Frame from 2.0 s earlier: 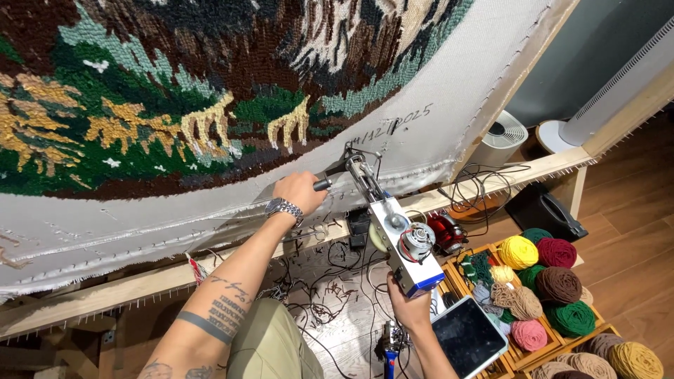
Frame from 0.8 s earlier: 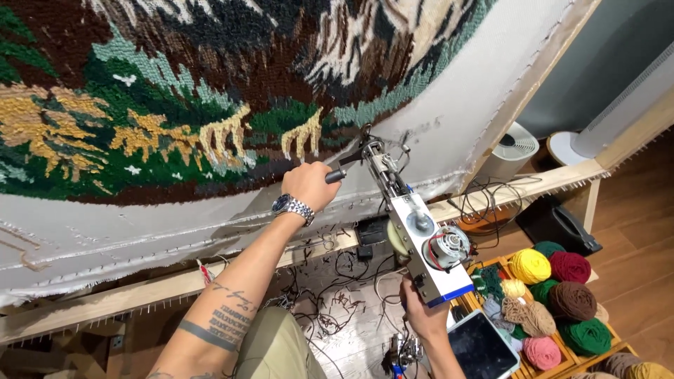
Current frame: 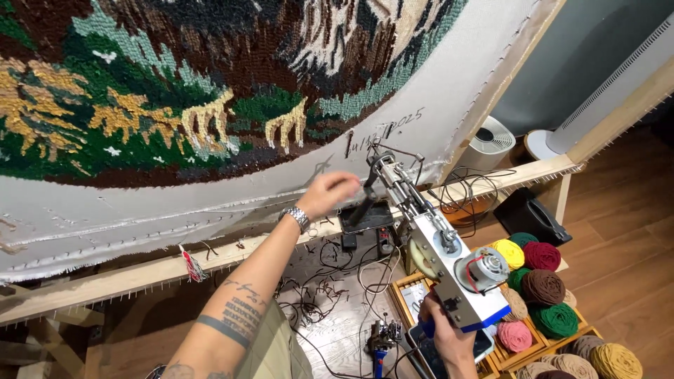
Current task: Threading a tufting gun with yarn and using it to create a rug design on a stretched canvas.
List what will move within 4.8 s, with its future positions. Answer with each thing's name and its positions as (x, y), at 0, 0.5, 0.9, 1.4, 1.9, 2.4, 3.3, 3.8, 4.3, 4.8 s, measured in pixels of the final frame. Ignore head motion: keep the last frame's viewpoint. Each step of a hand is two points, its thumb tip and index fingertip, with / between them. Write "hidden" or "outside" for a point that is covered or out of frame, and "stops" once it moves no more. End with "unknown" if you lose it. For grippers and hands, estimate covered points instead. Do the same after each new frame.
silver and blue tufting gun: (442, 251) (460, 247) (459, 249) (463, 252) (479, 243) (516, 198) (510, 184) (504, 181) (460, 146) (462, 161)
left hand: (357, 183)/(361, 181) (357, 133)/(347, 128) (349, 154)/(349, 156) (359, 145)/(366, 150) (411, 200)/(400, 205) (420, 178)/(441, 170) (435, 174)/(426, 179) (431, 173)/(424, 176) (399, 124)/(382, 136) (402, 114)/(376, 140)
right hand: (427, 301)/(428, 308) (440, 300)/(446, 306) (439, 300)/(445, 304) (444, 304)/(451, 307) (461, 291)/(463, 294) (499, 255)/(505, 249) (492, 237)/(501, 227) (486, 235)/(496, 226) (443, 198)/(444, 217) (439, 211)/(438, 219)

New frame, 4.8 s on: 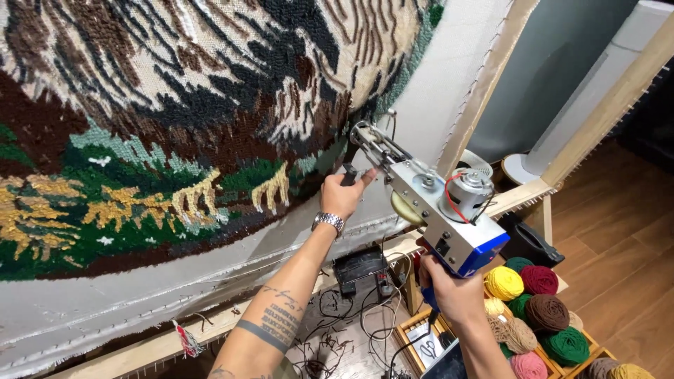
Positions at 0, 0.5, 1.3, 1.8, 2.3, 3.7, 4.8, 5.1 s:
silver and blue tufting gun: (436, 207) (439, 204) (476, 234) (474, 230) (457, 208) (443, 196) (457, 206) (486, 219)
left hand: (375, 170)/(355, 195) (374, 168)/(337, 171) (404, 216)/(406, 219) (403, 223)/(399, 225) (399, 204)/(395, 206) (392, 175)/(388, 174) (400, 195)/(403, 188) (407, 209)/(413, 214)
right hand: (423, 258)/(423, 266) (424, 257)/(427, 260) (468, 291)/(467, 278) (468, 290)/(473, 285) (453, 270)/(458, 267) (433, 252)/(438, 257) (457, 266)/(463, 259) (488, 282)/(491, 282)

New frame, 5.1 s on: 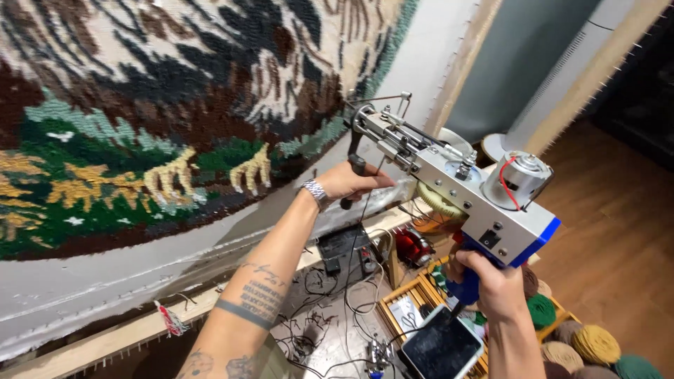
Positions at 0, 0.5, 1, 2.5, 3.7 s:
silver and blue tufting gun: (461, 192) (502, 244) (439, 269) (434, 248) (438, 250)
left hand: (387, 183)/(392, 188) (393, 228)/(385, 247) (343, 249)/(348, 267) (333, 265)/(323, 271) (337, 258)/(329, 269)
right hand: (461, 251)/(464, 251) (507, 313)/(511, 325) (467, 321)/(475, 337) (542, 262)/(468, 290) (524, 298)/(461, 311)

